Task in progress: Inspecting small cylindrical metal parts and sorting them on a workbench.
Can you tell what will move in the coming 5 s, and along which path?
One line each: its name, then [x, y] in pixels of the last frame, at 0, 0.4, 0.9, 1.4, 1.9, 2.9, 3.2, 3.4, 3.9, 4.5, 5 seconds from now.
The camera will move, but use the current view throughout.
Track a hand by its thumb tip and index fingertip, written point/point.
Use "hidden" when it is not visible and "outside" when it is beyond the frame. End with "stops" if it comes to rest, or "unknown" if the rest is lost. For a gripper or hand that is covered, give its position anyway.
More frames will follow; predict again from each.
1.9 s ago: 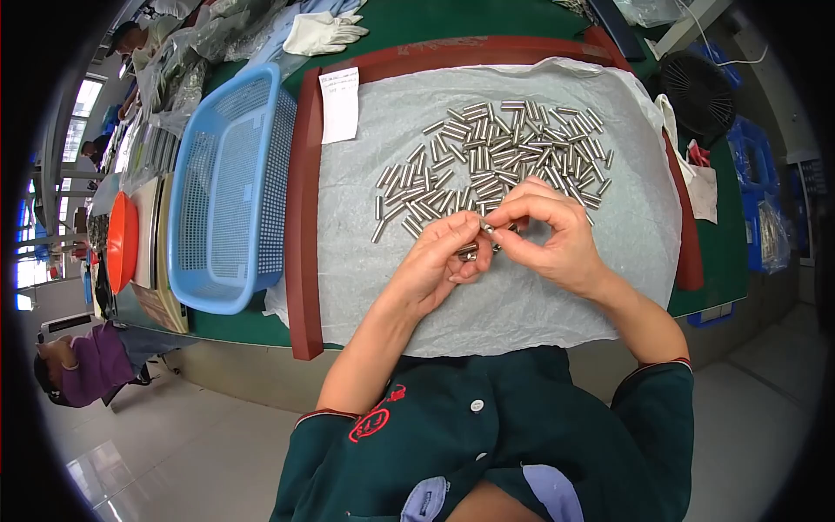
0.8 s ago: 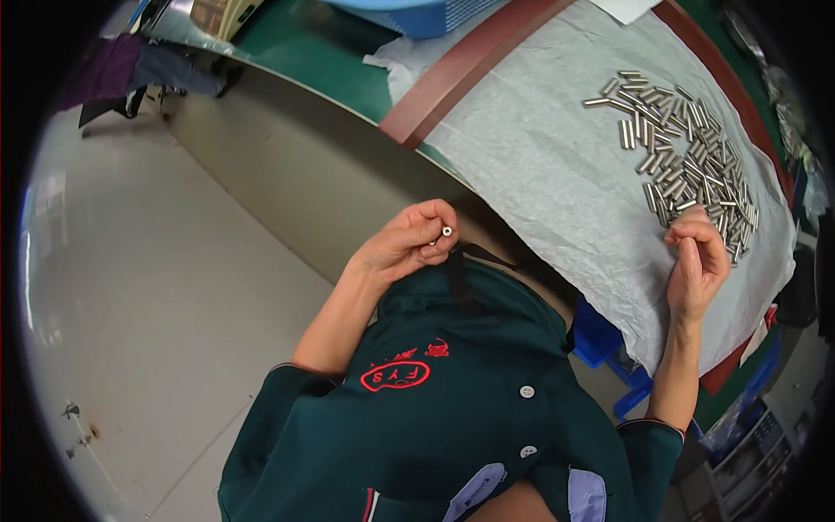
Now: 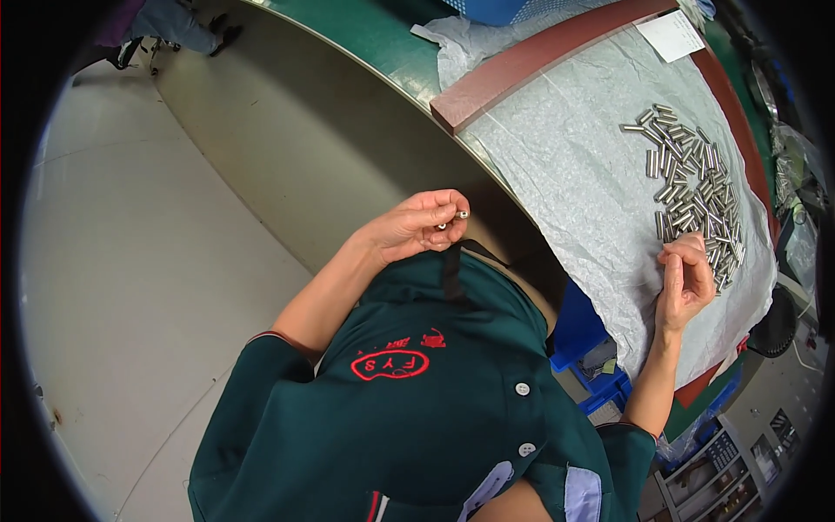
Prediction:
small bunch of steel cylinders: [454, 219] [458, 231] [487, 184] [484, 28] outside stops
pair of steel cylinders: hidden hidden hidden hidden hidden hidden [692, 223] [686, 219] [680, 227] [680, 228] [670, 232]
left hand: [449, 208]/[458, 216] [459, 220]/[464, 227] [522, 138]/[551, 163] outside [655, 110]/[667, 113] [643, 172]/[654, 170] [681, 220]/[690, 211] [677, 219]/[680, 209] [673, 234]/[670, 220] [671, 233]/[674, 223] [656, 233]/[666, 226]
right hand: [666, 253]/[665, 250] [663, 256]/[660, 253] [674, 250]/[673, 255] [695, 253]/[694, 257] [701, 244]/[701, 246] [701, 245]/[701, 251] [687, 237]/[699, 235] [683, 234]/[693, 232] [685, 238]/[685, 235] [685, 240]/[690, 238] [672, 247]/[688, 242]

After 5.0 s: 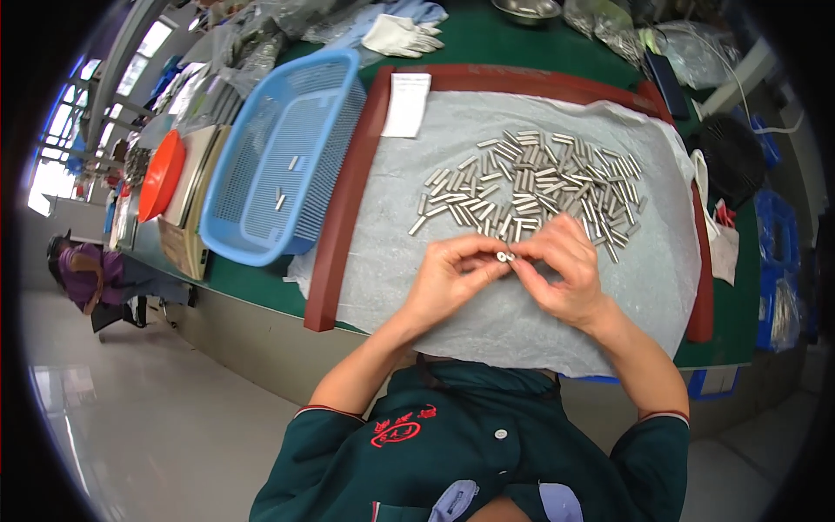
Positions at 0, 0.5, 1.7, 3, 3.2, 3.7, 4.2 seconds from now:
pair of steel cylinders: [505, 257] [435, 286] hidden hidden [422, 282] [370, 366] [390, 359]
left hand: [499, 268]/[506, 252] [426, 297]/[427, 285] [408, 280]/[414, 271] [414, 278]/[415, 270] [417, 295]/[418, 284] [358, 369]/[366, 357] [378, 362]/[386, 353]
right hand: [517, 264]/[516, 252] [531, 262]/[528, 258] [531, 255]/[528, 254] [530, 256]/[527, 255] [530, 259]/[527, 258] [547, 239]/[537, 237] [579, 213]/[575, 204]

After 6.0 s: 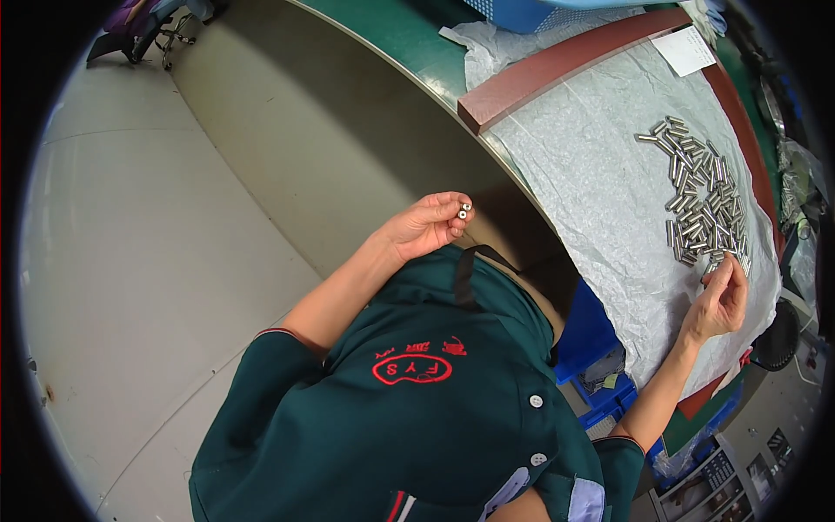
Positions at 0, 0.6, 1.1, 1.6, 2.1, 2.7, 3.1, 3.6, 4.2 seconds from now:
pair of steel cylinders: [465, 211] [467, 233] [702, 232] [718, 247] [720, 273] [712, 264] [713, 275] [711, 172] hidden
left hand: [449, 202]/[463, 204] [451, 225]/[463, 221] [691, 237]/[704, 217] [710, 252]/[721, 238] [709, 267]/[729, 260] [710, 260]/[718, 253] [712, 273]/[707, 268] [681, 161]/[691, 149] [592, 2]/outside
right hand: [722, 264]/[724, 255] [716, 259]/[718, 250] [701, 262]/[709, 259] [717, 252]/[708, 252] [728, 265]/[708, 260] [725, 255]/[700, 248] [716, 270]/[700, 275] [694, 290]/[697, 276] [729, 268]/[728, 262]

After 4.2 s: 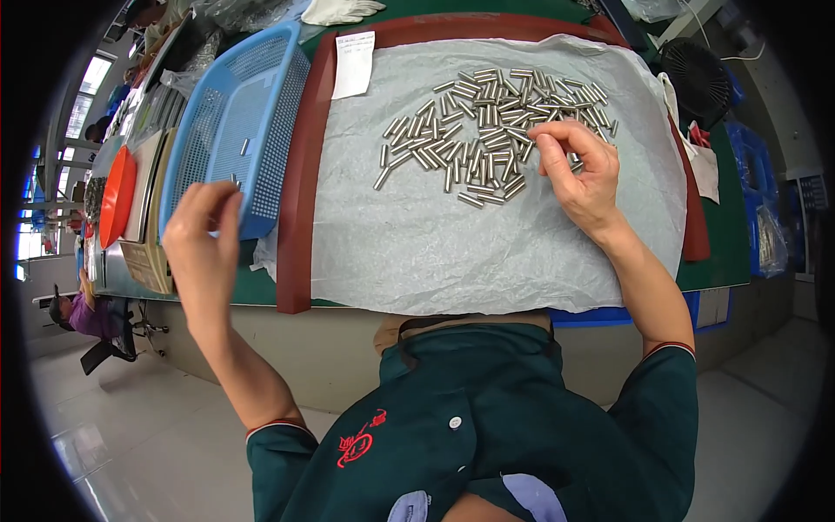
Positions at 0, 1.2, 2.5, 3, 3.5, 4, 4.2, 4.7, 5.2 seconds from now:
few steel cylinders: hidden hidden hidden [451, 206] [443, 207] [449, 209] [453, 213] [474, 190] [473, 208]
steel cylinder: hidden hidden hidden [490, 199] [485, 201] [490, 193] [495, 189] [509, 169] [493, 188]
left hand: [235, 199]/[231, 192] [485, 173]/[465, 174] [457, 207]/[462, 194] [442, 214]/[442, 204] [434, 215]/[436, 202] [452, 221]/[449, 203] [447, 222]/[443, 209] [460, 200]/[460, 190] [463, 219]/[455, 213]
right hand: [536, 138]/[529, 135] [509, 158]/[513, 156] [498, 171]/[507, 166] [498, 202]/[501, 196] [490, 205]/[492, 197] [492, 204]/[493, 192] [495, 199]/[498, 189] [510, 179]/[515, 171] [494, 196]/[495, 186]

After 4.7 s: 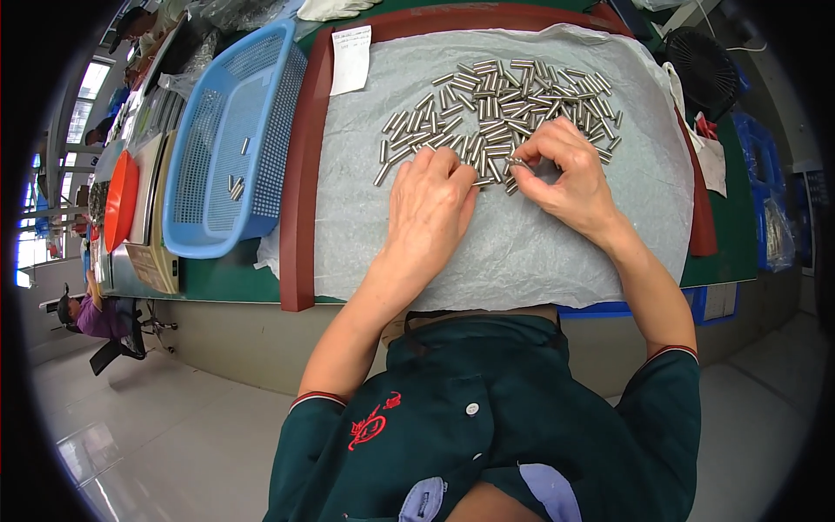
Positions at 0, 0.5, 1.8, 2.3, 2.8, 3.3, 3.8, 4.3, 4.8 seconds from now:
few steel cylinders: [481, 183] [480, 201] [489, 190] [460, 235] [430, 280] [402, 323] [380, 334] stops
steel cylinder: [517, 162] [501, 181] [512, 160] [512, 161] [511, 165] [429, 362] [393, 328] stops
left hand: [467, 193]/[467, 182] [471, 211]/[462, 206] [483, 201]/[479, 183] [475, 205]/[480, 192] [484, 200]/[484, 198] [401, 328]/[400, 315] [379, 340]/[376, 331] stops
right hand: [517, 172]/[523, 164] [501, 189]/[502, 179] [515, 169]/[519, 165] [516, 169]/[521, 164] [517, 172]/[522, 166] [436, 358]/[430, 350] [395, 334]/[388, 327] stops

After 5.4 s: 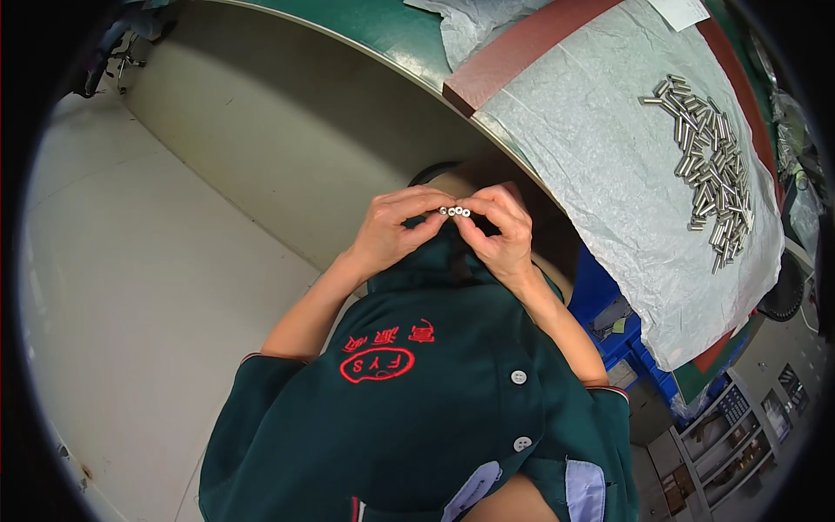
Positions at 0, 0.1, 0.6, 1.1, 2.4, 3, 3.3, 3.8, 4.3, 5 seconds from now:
few steel cylinders: [447, 210] [449, 210] [453, 215] [454, 212] [455, 218] [474, 216] [471, 203] [462, 193] [456, 194] hidden
steel cylinder: [465, 211] [466, 212] [468, 213] [470, 212] [477, 235] [715, 306] [712, 317] [707, 334] [702, 348] [606, 330]
left hand: [436, 216]/[447, 203] [438, 216]/[448, 202] [437, 218]/[452, 205] [442, 215]/[455, 200] [450, 220]/[463, 213] [469, 210]/[480, 210] [464, 195]/[476, 198] [455, 182]/[464, 183] [453, 180]/[458, 183] [450, 174]/[458, 179]
right hand: [455, 214]/[458, 202] [455, 215]/[459, 202] [459, 216]/[461, 204] [460, 214]/[464, 204] [470, 243]/[485, 236] [705, 305]/[715, 301] [704, 291]/[709, 295] [708, 312]/[710, 310] [700, 342]/[700, 336] [608, 319]/[608, 324]

